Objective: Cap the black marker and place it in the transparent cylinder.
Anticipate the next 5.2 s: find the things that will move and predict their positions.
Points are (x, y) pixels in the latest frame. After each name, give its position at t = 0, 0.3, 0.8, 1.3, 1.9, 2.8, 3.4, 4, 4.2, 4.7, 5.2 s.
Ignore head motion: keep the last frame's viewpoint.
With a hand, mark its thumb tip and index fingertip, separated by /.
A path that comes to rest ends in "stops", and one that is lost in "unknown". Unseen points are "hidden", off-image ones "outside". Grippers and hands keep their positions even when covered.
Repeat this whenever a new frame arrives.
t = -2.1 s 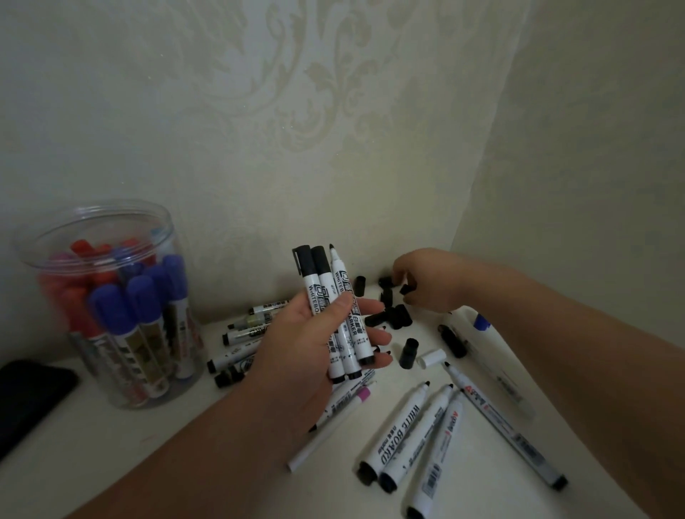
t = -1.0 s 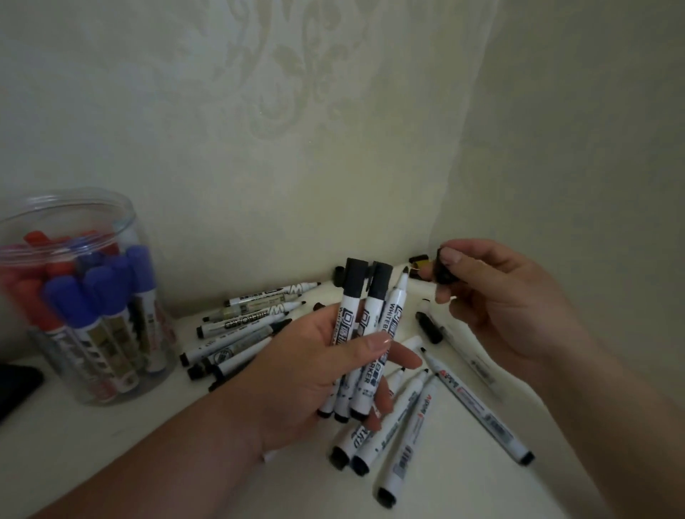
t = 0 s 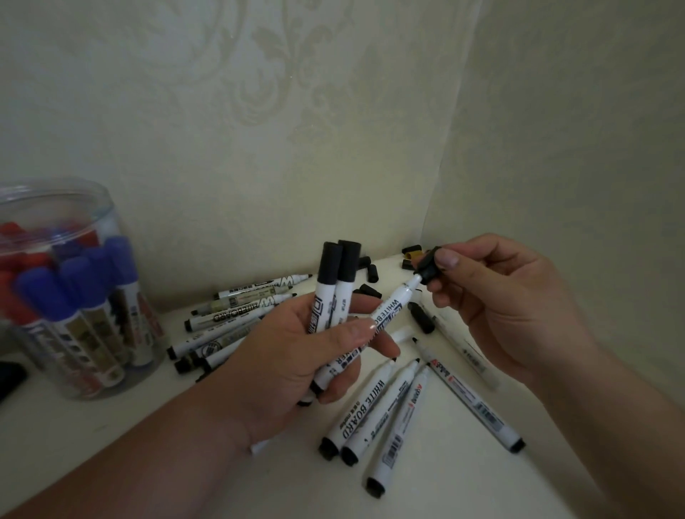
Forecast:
bunch of black whiteboard markers: (337, 319) (325, 321) (319, 317) (326, 315) (315, 313) (320, 313) (329, 317) (323, 310) (324, 309) (327, 313) (272, 288)
black marker cap: (429, 266) (414, 290) (397, 285) (345, 250) (338, 246) (321, 247) (331, 249) (319, 247) (320, 247) (324, 251) (255, 231)
black whiteboard marker: hidden hidden hidden (497, 308) (398, 290) (359, 305) (363, 307) (353, 301) (353, 302) (357, 305) (298, 273)
blue marker cap: (449, 294) (449, 294) (449, 294) (449, 294) (449, 294) (449, 294) (449, 294) (449, 294) (449, 294) (449, 294) (447, 308)
left hand: (370, 329)/(386, 318) (366, 328)/(380, 323) (363, 322)/(372, 316) (372, 326)/(352, 326) (370, 311)/(355, 320) (355, 301)/(367, 293) (360, 309)/(381, 283) (354, 301)/(372, 294) (353, 301)/(366, 291) (357, 304)/(370, 296) (297, 265)/(312, 261)
right hand: (447, 262)/(442, 262) (426, 296)/(409, 283) (396, 282)/(393, 273) (517, 300)/(509, 295) (400, 313)/(385, 291) (371, 330)/(363, 300) (373, 334)/(365, 310) (458, 272)/(454, 255) (457, 265)/(456, 258) (444, 255)/(451, 262) (434, 277)/(434, 272)

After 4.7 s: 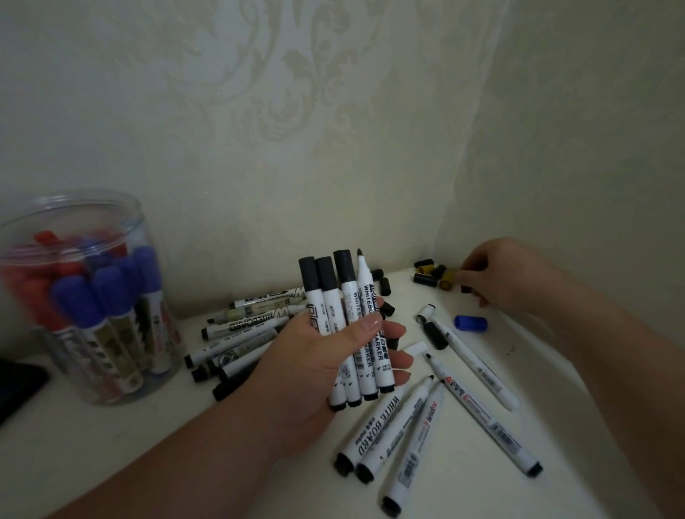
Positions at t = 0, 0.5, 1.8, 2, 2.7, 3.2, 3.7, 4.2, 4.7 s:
bunch of black whiteboard markers: (346, 327) (291, 300) (303, 309) (284, 299) (302, 302) (356, 337) (371, 352) (371, 350) (363, 345)
black marker cap: (344, 266) (276, 245) (289, 253) (264, 246) (300, 243) (373, 272) (396, 291) (396, 293) (386, 286)
black whiteboard marker: (376, 321) (317, 286) (327, 298) (305, 286) (332, 293) (386, 345) (401, 366) (395, 364) (388, 357)
black marker cap: (377, 275) (377, 275) (367, 274) (373, 278) (381, 247) (472, 270) (459, 281) (444, 303) (421, 294)
black marker cap: (468, 287) (460, 291) (427, 303) stops
blue marker cap: (471, 323) (463, 325) (440, 323) (440, 323) (440, 323) (440, 323) (440, 323) hidden hidden
left hand: (376, 320)/(388, 312) (316, 279)/(330, 275) (326, 290)/(335, 291) (308, 280)/(321, 281) (332, 290)/(339, 285) (388, 342)/(383, 324) (407, 366)/(412, 360) (403, 368)/(407, 367) (394, 352)/(395, 346)
right hand: (458, 271)/(465, 278) (447, 293)/(448, 287) (370, 274)/(373, 274) (374, 280)/(372, 278) (366, 248)/(376, 250) (461, 258)/(456, 252) (457, 265)/(453, 271) (444, 292)/(438, 294) (414, 288)/(419, 284)

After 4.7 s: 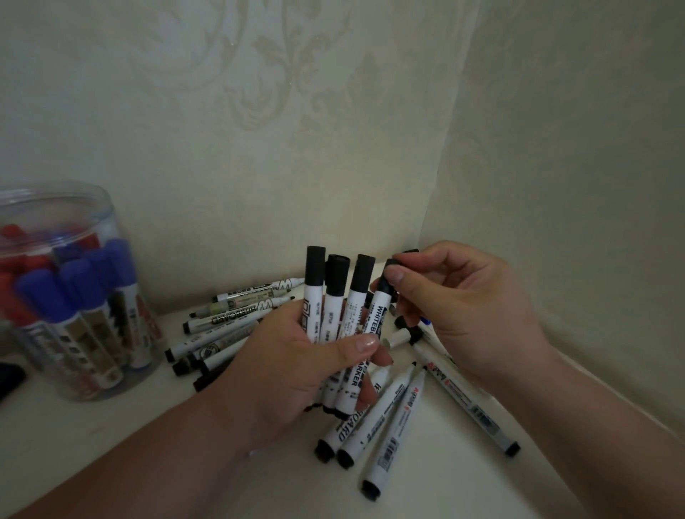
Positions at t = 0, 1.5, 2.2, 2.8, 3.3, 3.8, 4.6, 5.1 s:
bunch of black whiteboard markers: (340, 332) (352, 292) (93, 116) (206, 196) (179, 206) (214, 214) (187, 230) (164, 245)
transparent cylinder of markers: (66, 293) (66, 293) (115, 290) (142, 288) (133, 304) (131, 309) (132, 302) (128, 299)
left hand: (371, 337)/(373, 332) (385, 352)/(366, 302) (103, 296)/outside (118, 340)/(87, 200) (101, 368)/(100, 248) (108, 366)/(119, 233) (123, 353)/(118, 239) (138, 348)/(115, 237)
right hand: (390, 273)/(396, 269) (330, 265)/(339, 253) (74, 31)/(104, 35) (212, 152)/(223, 160) (169, 143)/(190, 130) (222, 173)/(224, 186) (187, 155)/(189, 187) (186, 120)/(216, 135)

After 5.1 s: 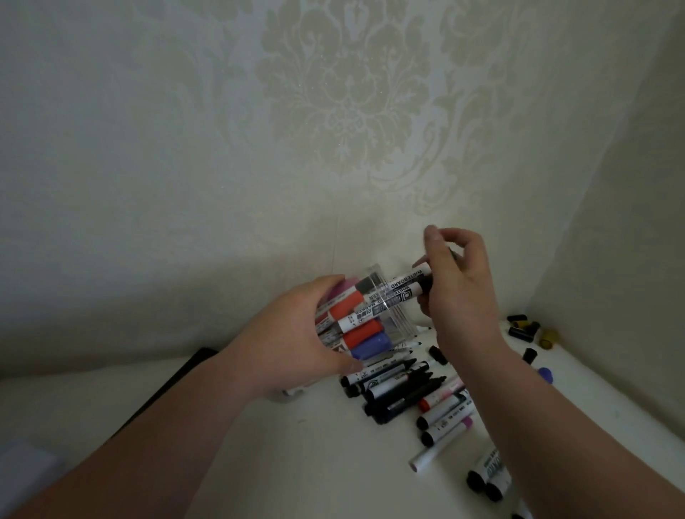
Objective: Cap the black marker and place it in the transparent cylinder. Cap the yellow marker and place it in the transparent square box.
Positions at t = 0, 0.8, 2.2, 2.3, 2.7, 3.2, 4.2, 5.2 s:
bunch of black whiteboard markers: (380, 300) (339, 303) (291, 331) stops
transparent cylinder of markers: (336, 330) (333, 327) (308, 316) stops
slim white marker: hidden hidden hidden hidden (585, 422) (585, 415) (557, 398) (477, 377)
white marker cap: hidden hidden hidden hidden (541, 399) (541, 399) hidden (521, 393)
left hand: (370, 370)/(368, 295) (371, 353)/(351, 270) (403, 331)/(414, 330) (418, 351)/(428, 352) (548, 450)/(480, 426) (550, 492)/(488, 463) (534, 386)/(529, 389) (482, 356)/(498, 351)
right hand: (424, 227)/(429, 232) (377, 257)/(365, 234) (498, 366)/(494, 372) (525, 373)/(524, 382) (587, 423)/(623, 442) (581, 440)/(624, 457) (558, 417)/(573, 429) (529, 391)/(518, 379)

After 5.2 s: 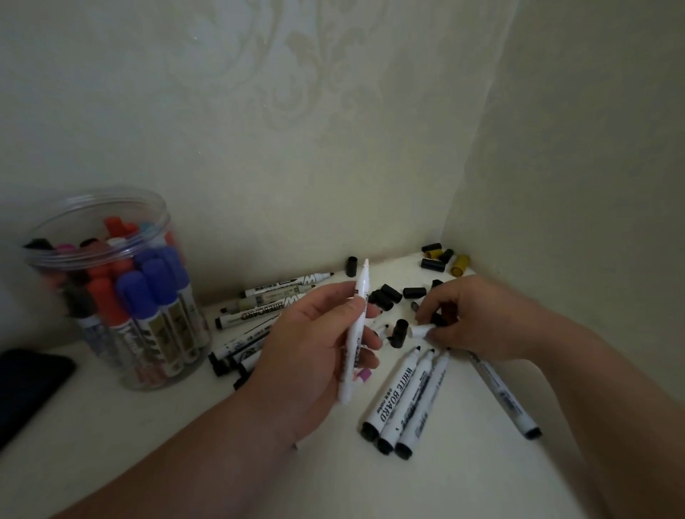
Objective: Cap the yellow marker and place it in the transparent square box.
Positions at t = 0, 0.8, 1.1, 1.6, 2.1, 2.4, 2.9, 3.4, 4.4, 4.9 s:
transparent cylinder of markers: (124, 291) (124, 291) (124, 291) (124, 291) (124, 291) (124, 291) (124, 291) (124, 291) (138, 298) (144, 296)
slim white marker: (355, 330) (363, 338) (362, 337) (362, 340) (362, 334) (362, 338) (363, 337) (277, 269) outside (76, 235)
white marker cap: (423, 331) (433, 297) (431, 318) (439, 317) (442, 294) (419, 310) (407, 315) (328, 223) outside hidden
left hand: (361, 304)/(377, 296) (398, 329)/(400, 309) (398, 327)/(402, 308) (398, 331)/(402, 310) (394, 327)/(404, 313) (398, 331)/(399, 312) (390, 328)/(395, 311) (294, 271)/(287, 236) (126, 295)/outside (127, 300)/(15, 185)
right hand: (427, 329)/(415, 319) (445, 302)/(432, 296) (428, 327)/(437, 315) (430, 314)/(428, 306) (435, 307)/(448, 275) (427, 315)/(420, 301) (406, 311)/(414, 321) (318, 216)/(318, 192) outside (46, 204)/(84, 232)

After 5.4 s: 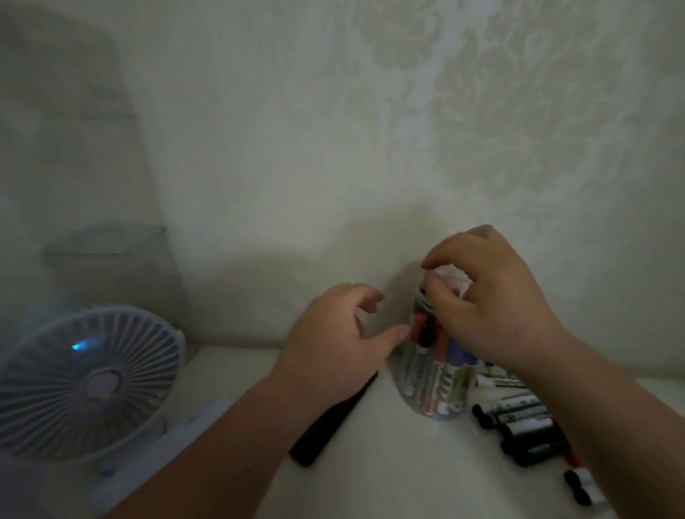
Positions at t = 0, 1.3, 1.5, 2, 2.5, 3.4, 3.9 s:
transparent square box with hinged lid: (107, 214) (185, 63) (554, 163) outside outside outside outside
left hand: (412, 327)/(387, 287) (206, 106)/(100, 14) (538, 248)/(444, 152) outside outside outside outside
right hand: (432, 275)/(427, 270) outside/(245, 62) (667, 58)/(614, 52) outside outside outside outside

